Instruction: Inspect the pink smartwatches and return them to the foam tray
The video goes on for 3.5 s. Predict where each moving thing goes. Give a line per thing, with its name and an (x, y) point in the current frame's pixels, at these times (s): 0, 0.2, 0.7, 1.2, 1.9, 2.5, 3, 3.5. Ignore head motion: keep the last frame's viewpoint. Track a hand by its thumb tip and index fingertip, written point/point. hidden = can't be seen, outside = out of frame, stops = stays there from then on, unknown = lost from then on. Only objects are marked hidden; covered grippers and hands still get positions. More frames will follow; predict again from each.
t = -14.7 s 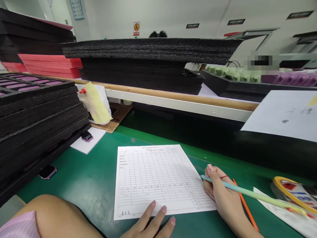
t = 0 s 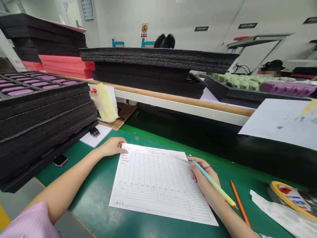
white printed paper form: (158, 180) (158, 181) (160, 181) (157, 180) (151, 178) (149, 179) (149, 181) (149, 177)
blue and yellow gradient pen: (213, 183) (214, 182) (221, 208) (178, 228) outside (242, 200) (240, 202) (248, 212)
right hand: (189, 161)/(188, 159) (188, 160)/(187, 159) (199, 184)/(195, 185) (176, 223)/(169, 229) (175, 218)/(172, 215) (201, 181)/(216, 198) (199, 184)/(217, 200) (215, 170)/(204, 174)

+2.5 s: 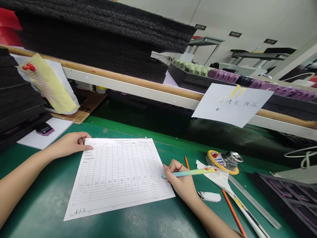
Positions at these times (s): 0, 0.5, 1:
blue and yellow gradient pen: (191, 173) (190, 174) (195, 181)
right hand: (163, 164)/(174, 176) (162, 167)/(175, 177) (173, 153)/(166, 157)

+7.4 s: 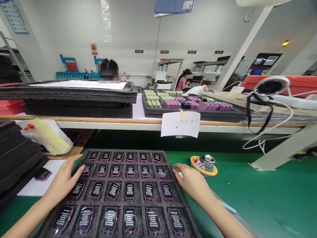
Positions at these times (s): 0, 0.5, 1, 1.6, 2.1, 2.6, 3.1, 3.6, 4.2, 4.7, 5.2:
left hand: (86, 164)/(84, 155) (142, 173)/(141, 156) (146, 171)/(142, 154) (148, 194)/(147, 171) (144, 200)/(143, 174) (153, 231)/(153, 193) (154, 230)/(150, 190) outside/(155, 224) outside/(155, 231) outside/(158, 225) outside
right hand: (173, 168)/(173, 167) (160, 164)/(157, 155) (164, 170)/(162, 156) (168, 182)/(161, 172) (176, 202)/(170, 182) (179, 209)/(170, 189) (177, 215)/(169, 191) outside/(180, 220) outside outside outside

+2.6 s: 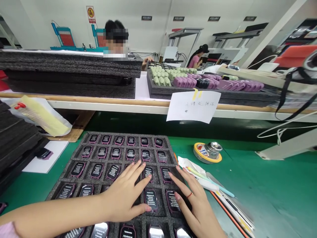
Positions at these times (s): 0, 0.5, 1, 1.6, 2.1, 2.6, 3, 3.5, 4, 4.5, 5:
left hand: (150, 210)/(152, 176) (150, 209)/(149, 174) outside/(152, 204) outside/(151, 211) outside/(154, 206) outside outside outside outside outside/(102, 232) (119, 234)/(115, 194)
right hand: (177, 191)/(169, 174) (174, 196)/(169, 176) (187, 227)/(177, 203) outside/(194, 224) outside outside outside outside/(194, 233) outside outside/(141, 229) (133, 226)/(131, 195)

